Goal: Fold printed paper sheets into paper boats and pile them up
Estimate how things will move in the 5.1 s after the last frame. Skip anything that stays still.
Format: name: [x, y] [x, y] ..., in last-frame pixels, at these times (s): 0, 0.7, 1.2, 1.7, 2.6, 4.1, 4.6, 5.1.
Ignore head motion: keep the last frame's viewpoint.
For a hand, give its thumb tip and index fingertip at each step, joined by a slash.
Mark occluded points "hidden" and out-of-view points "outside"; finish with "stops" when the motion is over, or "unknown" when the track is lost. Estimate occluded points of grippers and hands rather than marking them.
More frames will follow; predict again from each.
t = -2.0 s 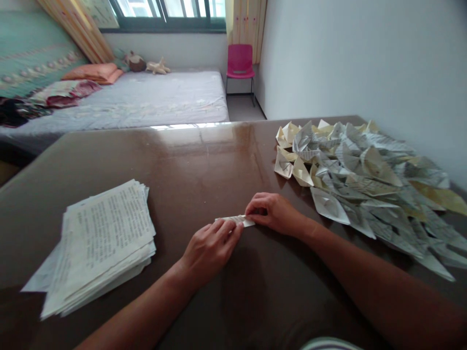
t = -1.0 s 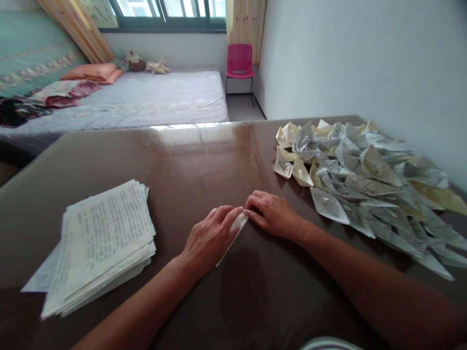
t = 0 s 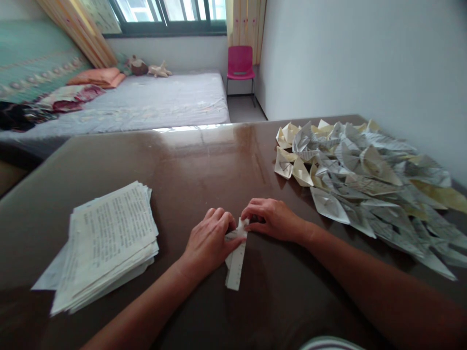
folded printed paper sheet: [236, 243] [230, 239] [233, 205] [229, 202] [235, 220] stops
left hand: [241, 238]/[232, 230] [238, 228]/[236, 224] [236, 225]/[238, 215] [220, 211]/[215, 208] [238, 226]/[238, 208] [242, 238]/[247, 231] [240, 237]/[249, 226] [239, 232]/[246, 222]
right hand: [247, 227]/[243, 222] [247, 229]/[245, 230] [249, 210]/[258, 221] [249, 206]/[247, 190] [251, 214]/[252, 207] [250, 222]/[254, 215] [249, 216]/[250, 222] [250, 221]/[248, 223]

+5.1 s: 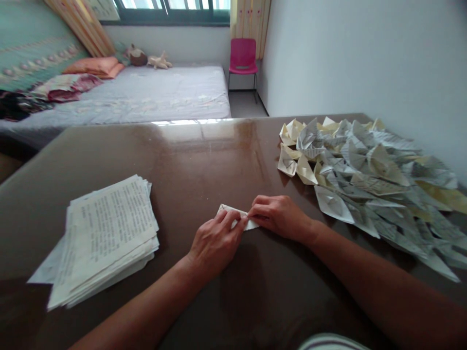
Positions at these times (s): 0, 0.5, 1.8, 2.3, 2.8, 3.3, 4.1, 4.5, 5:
folded printed paper sheet: [237, 216] [238, 215] [237, 219] [233, 214] [238, 195] [237, 196] [244, 189] [239, 195] [240, 198]
left hand: [241, 229]/[248, 220] [245, 227]/[247, 219] [238, 222]/[245, 206] [233, 214]/[233, 192] [216, 199]/[223, 200] [218, 201]/[220, 198] [205, 210]/[208, 204] [215, 209]/[218, 202] [216, 210]/[218, 209]
right hand: [253, 218]/[251, 221] [257, 223]/[251, 221] [249, 219]/[243, 217] [250, 213]/[255, 219] [259, 196]/[265, 207] [256, 198]/[262, 209] [262, 196]/[264, 203] [261, 199]/[262, 205] [261, 200]/[261, 206]

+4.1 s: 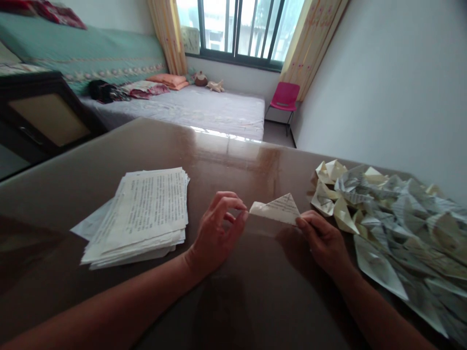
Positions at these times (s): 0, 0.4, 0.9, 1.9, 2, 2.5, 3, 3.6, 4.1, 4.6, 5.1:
folded printed paper sheet: [279, 210] [277, 214] [278, 217] [272, 218] [271, 218] [267, 220] [273, 208] [266, 233] [271, 247] [266, 249] [256, 221]
left hand: [247, 217]/[249, 212] [253, 220]/[256, 214] [255, 221]/[256, 221] [254, 218]/[246, 217] [254, 219]/[251, 216] [253, 220]/[244, 235] [259, 222]/[258, 202] [262, 228]/[270, 211] [266, 248]/[278, 220] [256, 232]/[267, 207] [243, 215]/[247, 209]
right hand: [298, 223]/[299, 232] [298, 226]/[296, 234] [298, 227]/[296, 234] [291, 229]/[292, 240] [292, 228]/[292, 240] [286, 231]/[294, 247] [290, 224]/[286, 242] [274, 248]/[273, 232] [271, 256]/[270, 233] [271, 237]/[265, 228] [261, 214]/[257, 208]

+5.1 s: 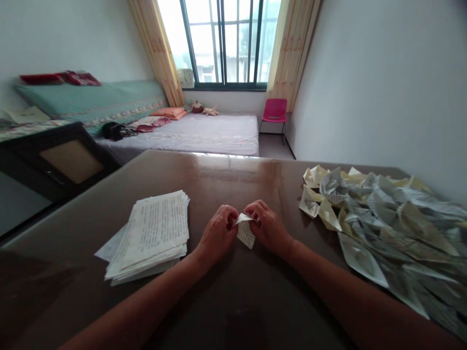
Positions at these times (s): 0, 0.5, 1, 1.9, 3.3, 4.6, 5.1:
left hand: [235, 225]/[237, 220] [238, 226]/[245, 224] [244, 231]/[248, 229] [245, 235]/[246, 237] [242, 220]/[236, 225] [233, 234]/[240, 230] [243, 225]/[239, 223]
right hand: [251, 223]/[246, 218] [260, 224]/[253, 221] [261, 228]/[257, 228] [254, 233]/[246, 215] [256, 217]/[258, 218] [265, 233]/[260, 226] [252, 219]/[253, 217]

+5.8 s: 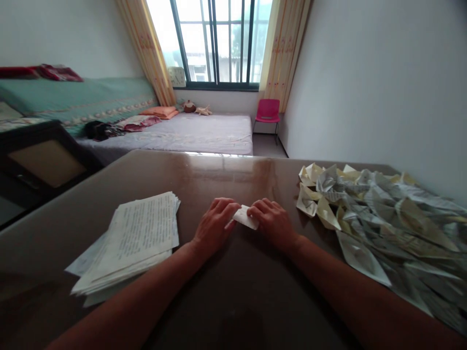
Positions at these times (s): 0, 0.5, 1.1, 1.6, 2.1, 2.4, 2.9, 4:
left hand: [236, 219]/[241, 213] [237, 225]/[242, 227] [236, 217]/[239, 213] [235, 229]/[242, 221] [228, 232]/[233, 225] [231, 230]/[232, 229] [237, 222]/[239, 215] [241, 224]/[245, 215]
right hand: [251, 218]/[248, 217] [255, 223]/[252, 224] [252, 216]/[254, 214] [252, 228]/[245, 219] [263, 232]/[258, 229] [261, 226]/[259, 226] [250, 217]/[244, 210] [246, 226]/[242, 217]

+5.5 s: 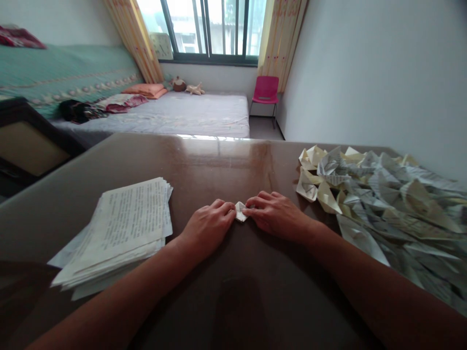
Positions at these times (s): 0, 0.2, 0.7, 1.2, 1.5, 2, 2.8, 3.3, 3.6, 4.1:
left hand: [232, 220]/[237, 216] [232, 225]/[242, 213] [235, 230]/[243, 214] [234, 219]/[241, 208] [235, 233]/[237, 226] [238, 217]/[237, 214] [238, 206]/[238, 208] [237, 205]/[238, 208] [237, 207]/[239, 209] [234, 204]/[236, 206]
right hand: [254, 219]/[244, 215] [253, 223]/[242, 214] [250, 226]/[240, 211] [248, 217]/[241, 208] [250, 235]/[242, 229] [245, 214]/[242, 205] [245, 205]/[244, 209] [246, 205]/[247, 212] [247, 206]/[248, 213] [245, 206]/[244, 205]

